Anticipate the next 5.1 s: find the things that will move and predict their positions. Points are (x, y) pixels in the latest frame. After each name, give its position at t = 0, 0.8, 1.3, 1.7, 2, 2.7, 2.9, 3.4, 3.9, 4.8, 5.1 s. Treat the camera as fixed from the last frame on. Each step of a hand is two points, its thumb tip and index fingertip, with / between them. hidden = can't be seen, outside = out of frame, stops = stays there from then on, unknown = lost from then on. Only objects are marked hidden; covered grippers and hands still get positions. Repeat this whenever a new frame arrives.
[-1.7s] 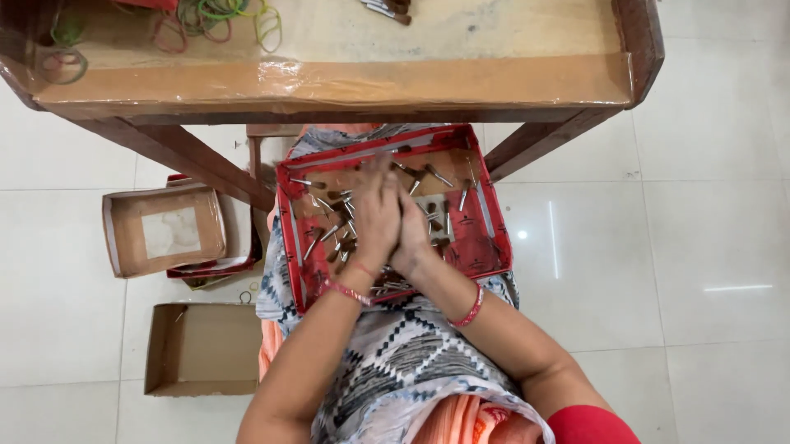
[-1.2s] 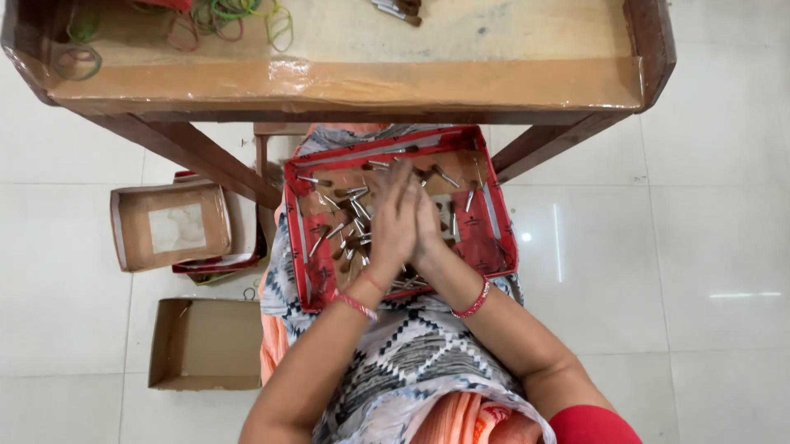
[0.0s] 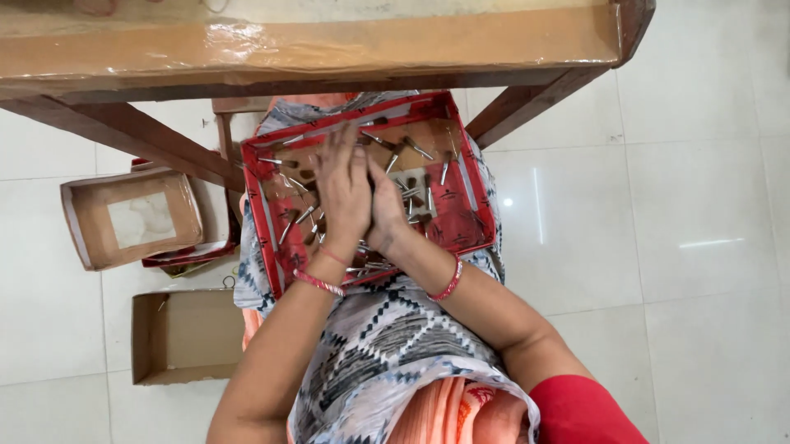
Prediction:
bunch of small brush heads with silver ferrules: (364, 197) (354, 190) (348, 194) (373, 196) (372, 200) (346, 199) (348, 201) (361, 205) (363, 197) (342, 197) (338, 195)
left hand: (368, 159)/(363, 131) (356, 147)/(352, 120) (353, 155)/(347, 126) (354, 159)/(352, 133) (357, 162)/(356, 136) (347, 161)/(341, 135) (334, 155)/(328, 129) (340, 165)/(336, 139) (345, 163)/(342, 136) (338, 155)/(335, 130) (339, 158)/(333, 132)
right hand: (376, 158)/(352, 149) (365, 151)/(340, 146) (364, 156)/(338, 153) (362, 156)/(339, 152) (361, 165)/(336, 152) (358, 172)/(333, 169) (359, 172)/(335, 161) (361, 177)/(333, 170) (355, 163)/(330, 156) (348, 165)/(327, 156) (350, 166)/(325, 165)

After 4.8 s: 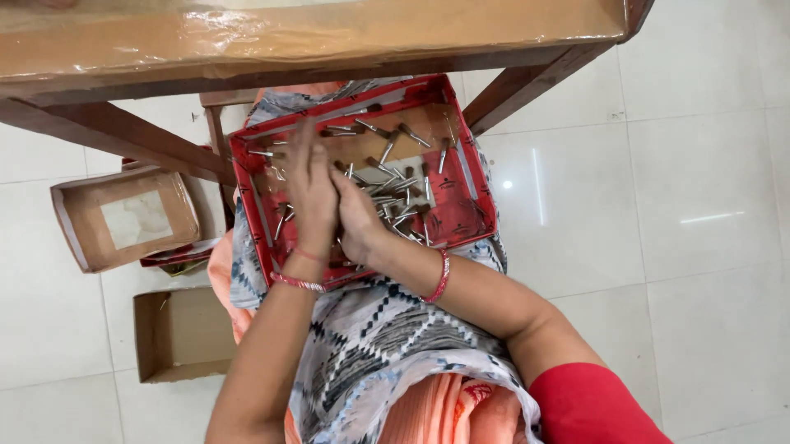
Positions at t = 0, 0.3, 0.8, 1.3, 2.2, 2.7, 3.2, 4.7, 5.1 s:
bunch of small brush heads with silver ferrules: (336, 197) (333, 196) (341, 204) (355, 201) (345, 202) (358, 201) (364, 198) (352, 199) (367, 201)
left hand: (330, 155)/(326, 128) (331, 157)/(325, 130) (330, 161)/(324, 134) (327, 154)/(319, 125) (344, 165)/(341, 136) (335, 158)/(330, 130) (349, 171)/(355, 144) (354, 173)/(352, 143) (360, 177)/(360, 145)
right hand: (342, 164)/(320, 155) (343, 164)/(318, 164) (341, 165)/(318, 159) (341, 165)/(314, 158) (351, 172)/(329, 162) (357, 158)/(329, 154) (372, 146)/(337, 148) (374, 154)/(339, 156) (380, 152)/(344, 155)

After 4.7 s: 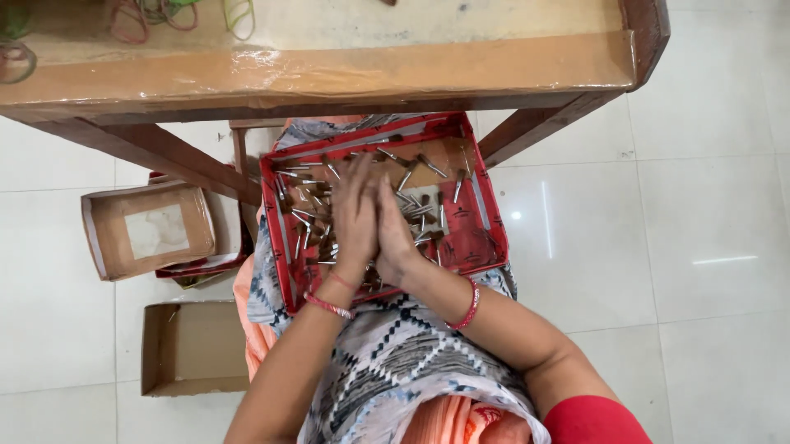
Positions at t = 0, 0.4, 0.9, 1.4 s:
bunch of small brush heads with silver ferrules: (373, 215) (387, 217) (395, 234) (393, 237)
left hand: (376, 189)/(375, 162) (383, 193)/(383, 164) (375, 241)/(387, 227) (364, 242)/(367, 225)
right hand: (396, 172)/(361, 173) (402, 171)/(365, 173) (407, 245)/(412, 216) (449, 231)/(442, 217)

